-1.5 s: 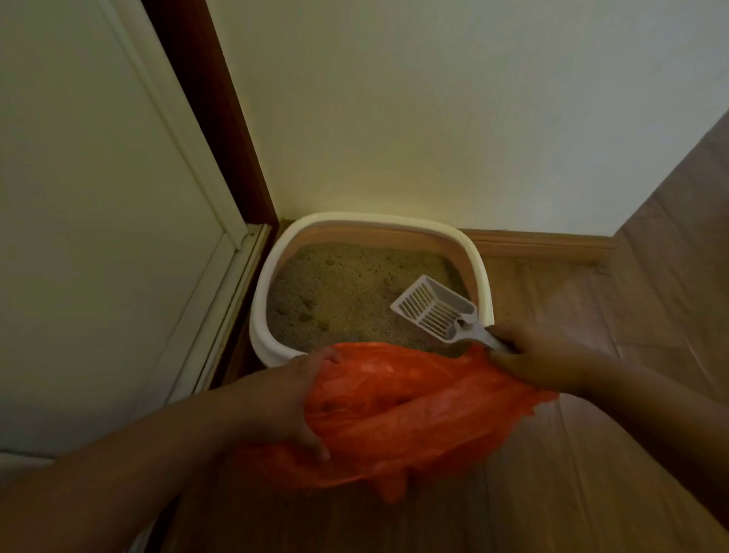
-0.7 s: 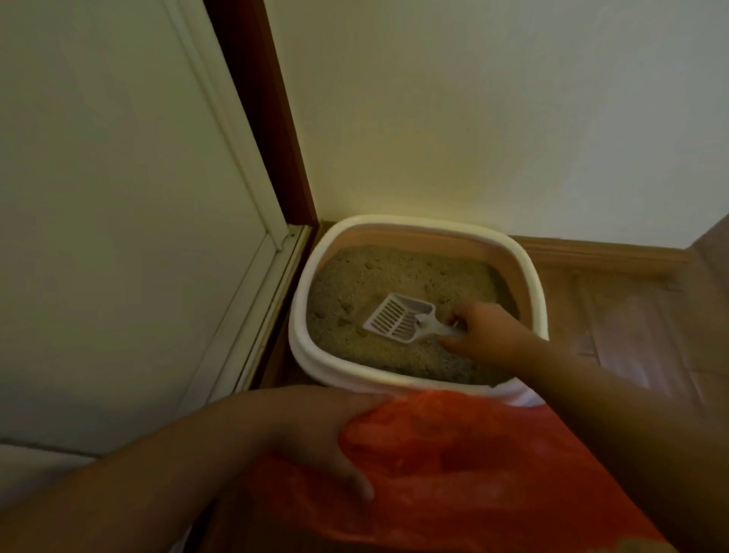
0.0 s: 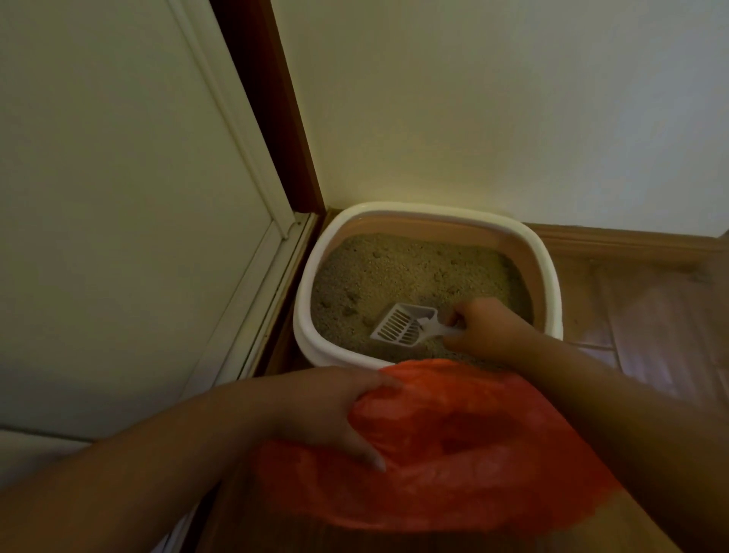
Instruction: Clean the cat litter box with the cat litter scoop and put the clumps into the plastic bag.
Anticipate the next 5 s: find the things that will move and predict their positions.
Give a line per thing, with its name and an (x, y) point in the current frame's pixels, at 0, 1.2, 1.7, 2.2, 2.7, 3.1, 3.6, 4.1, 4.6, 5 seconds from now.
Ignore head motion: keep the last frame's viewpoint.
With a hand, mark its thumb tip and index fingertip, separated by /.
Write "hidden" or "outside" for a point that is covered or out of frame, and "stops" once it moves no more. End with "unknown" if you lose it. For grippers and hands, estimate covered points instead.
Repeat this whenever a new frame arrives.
gray slotted litter scoop: (412, 326) (360, 309) (358, 312) (451, 286) (491, 294) (490, 287) (485, 294) (486, 385) (498, 408) (499, 403)
red plastic bag: (444, 450) (395, 428) (390, 439) (467, 446) (469, 447) (467, 436) (460, 445) stops
left hand: (382, 462)/(413, 379) (345, 431)/(362, 353) (348, 440)/(369, 359) (418, 444)/(432, 357) (433, 438)/(443, 337) (418, 407)/(424, 317) (386, 466)/(406, 333) (409, 456)/(404, 320) (389, 376)/(410, 313) (387, 378)/(412, 325)
right hand: (446, 337)/(452, 333) (382, 313)/(386, 312) (387, 328)/(383, 322) (495, 313)/(490, 300) (545, 325)/(541, 314) (547, 327)/(548, 307) (559, 319)/(554, 302) (562, 368)/(542, 349) (543, 382)/(524, 372) (546, 371)/(529, 367)

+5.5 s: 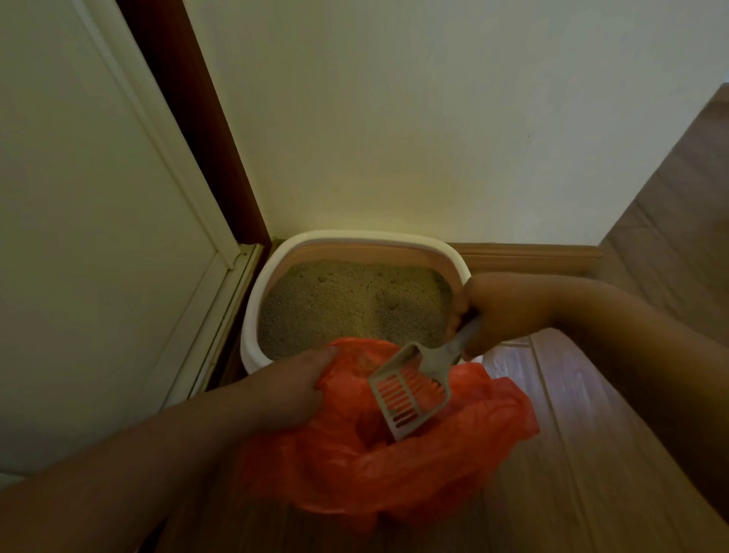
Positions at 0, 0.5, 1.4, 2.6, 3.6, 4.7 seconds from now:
gray slotted litter scoop: (417, 383) (421, 305) (405, 308) (336, 285) (364, 292) (318, 274)
red plastic bag: (390, 440) (393, 432) (388, 422) (346, 393) (376, 403) (322, 385)
left hand: (323, 384)/(348, 341) (328, 393)/(362, 329) (324, 377)/(345, 324) (298, 369)/(322, 318) (308, 375)/(343, 323) (280, 379)/(318, 330)
right hand: (462, 356)/(453, 348) (461, 308)/(462, 303) (424, 313)/(432, 320) (351, 287)/(353, 286) (393, 296)/(390, 289) (327, 293)/(334, 286)

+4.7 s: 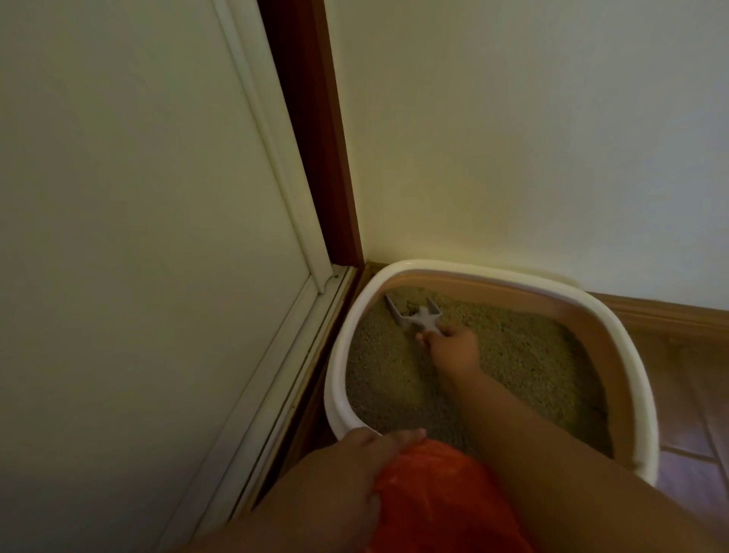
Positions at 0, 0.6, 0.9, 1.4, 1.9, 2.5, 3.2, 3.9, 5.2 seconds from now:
gray slotted litter scoop: (417, 311) (483, 338) (525, 362) (553, 380) (554, 370) (567, 534) outside (580, 378) (533, 450)
red plastic bag: (444, 505) outside outside outside outside outside outside outside outside
left hand: (383, 474)/(441, 418) (505, 539)/(511, 436) (461, 475)/(511, 443) (476, 500)/(481, 427) outside/(460, 416) (462, 535)/(458, 417) outside/(469, 431) outside/(474, 533) outside/(465, 540)
right hand: (427, 337)/(433, 328) (538, 377)/(539, 357) (597, 405)/(588, 384) (639, 431)/(626, 405) (643, 421)/(629, 392) (658, 511)/(628, 492) (630, 518)/(590, 497) (640, 394)/(636, 379) (576, 458)/(562, 439)

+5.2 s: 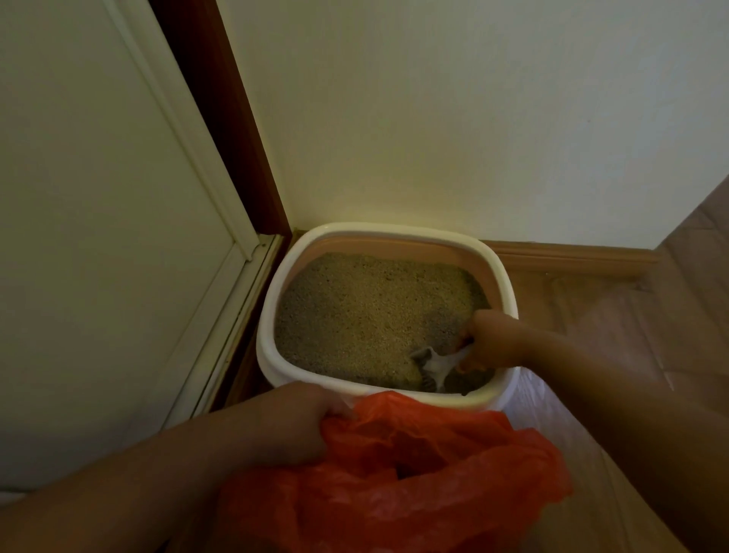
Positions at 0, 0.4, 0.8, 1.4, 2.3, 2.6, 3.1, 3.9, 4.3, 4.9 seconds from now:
gray slotted litter scoop: (433, 366) (385, 365) (338, 358) (325, 335) (424, 303) (427, 300) (430, 296) (440, 291) (432, 290) (423, 380)
red plastic bag: (404, 479) (401, 476) (376, 468) (375, 466) (423, 481) (414, 482) (411, 481) (412, 467) stops
left hand: (337, 447)/(367, 429) (328, 450)/(358, 434) (318, 444)/(337, 432) (313, 443)/(342, 419) (371, 436)/(394, 378) (361, 437)/(378, 372) (359, 438)/(375, 369) (358, 414)/(366, 350) (352, 409)/(360, 347) (347, 370)/(365, 341)
right hand: (462, 365)/(455, 355) (417, 371)/(411, 366) (364, 362)/(359, 355) (367, 351)/(363, 338) (479, 331)/(472, 314) (483, 327)/(475, 311) (488, 323)/(480, 307) (496, 317)/(488, 300) (492, 315)/(485, 296) (498, 363)/(476, 347)

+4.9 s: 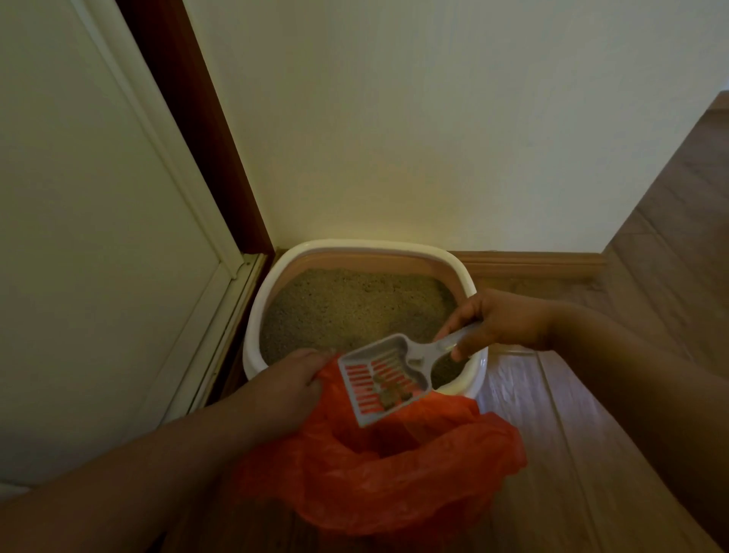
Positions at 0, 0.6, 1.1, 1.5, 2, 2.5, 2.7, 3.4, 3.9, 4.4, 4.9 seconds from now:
gray slotted litter scoop: (394, 374) (413, 407) (394, 402) (394, 372) (433, 306) (428, 300) (427, 295) (395, 292) (365, 289) (340, 291) (346, 283)
red plastic bag: (385, 454) (384, 449) (387, 455) (388, 465) (390, 469) (388, 444) (388, 440) (373, 416) (354, 410) (331, 403) (360, 413)
left hand: (325, 368)/(341, 343) (317, 358)/(333, 333) (330, 381)/(342, 343) (329, 392)/(347, 378) (339, 427)/(353, 422) (321, 380)/(338, 355) (320, 378)/(337, 356) (310, 371)/(328, 348) (301, 373)/(318, 348) (282, 377)/(300, 347) (301, 378)/(318, 350)
right hand: (457, 354)/(439, 341) (444, 371)/(422, 367) (433, 362)/(412, 358) (452, 340)/(433, 329) (466, 309)/(466, 296) (443, 305)/(456, 306) (440, 301)/(455, 299) (407, 299)/(414, 294) (381, 297)/(382, 301) (356, 307)/(354, 305) (376, 305)/(376, 299)

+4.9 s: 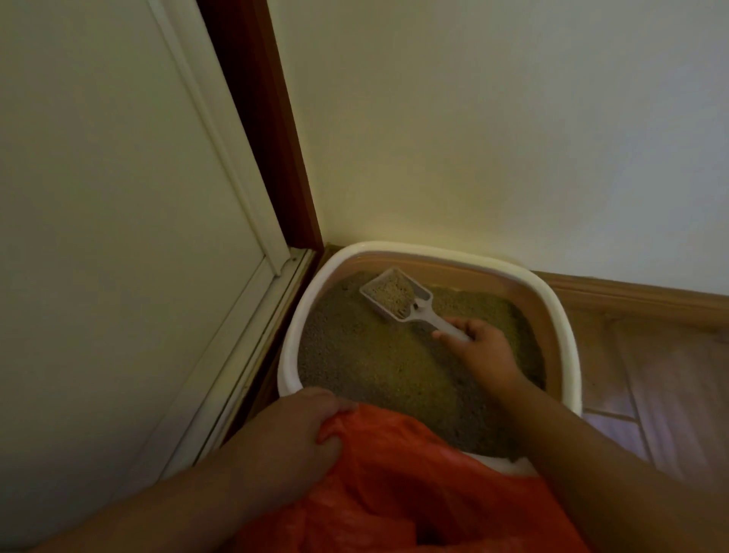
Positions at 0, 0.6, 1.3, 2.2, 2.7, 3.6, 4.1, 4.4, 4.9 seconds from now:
gray slotted litter scoop: (404, 300) (416, 330) (395, 341) (364, 300) (359, 294) (362, 295) (416, 309) (455, 335) (511, 333)
red plastic bag: (416, 490) (439, 511) (415, 504) (371, 473) (375, 474) (374, 481) (443, 520) (458, 549) outside
left hand: (345, 427)/(368, 391) (356, 437)/(376, 402) (343, 434)/(365, 400) (318, 447)/(344, 402) (322, 447)/(349, 401) (323, 448)/(351, 403) (353, 463)/(381, 418) (385, 462)/(407, 412) (397, 472)/(438, 408)
right hand: (440, 333)/(440, 324) (459, 351)/(460, 345) (422, 349)/(419, 350) (387, 316)/(388, 312) (388, 323)/(394, 314) (386, 321)/(390, 313) (463, 338)/(460, 322) (516, 361)/(508, 350) (579, 369)/(573, 357)

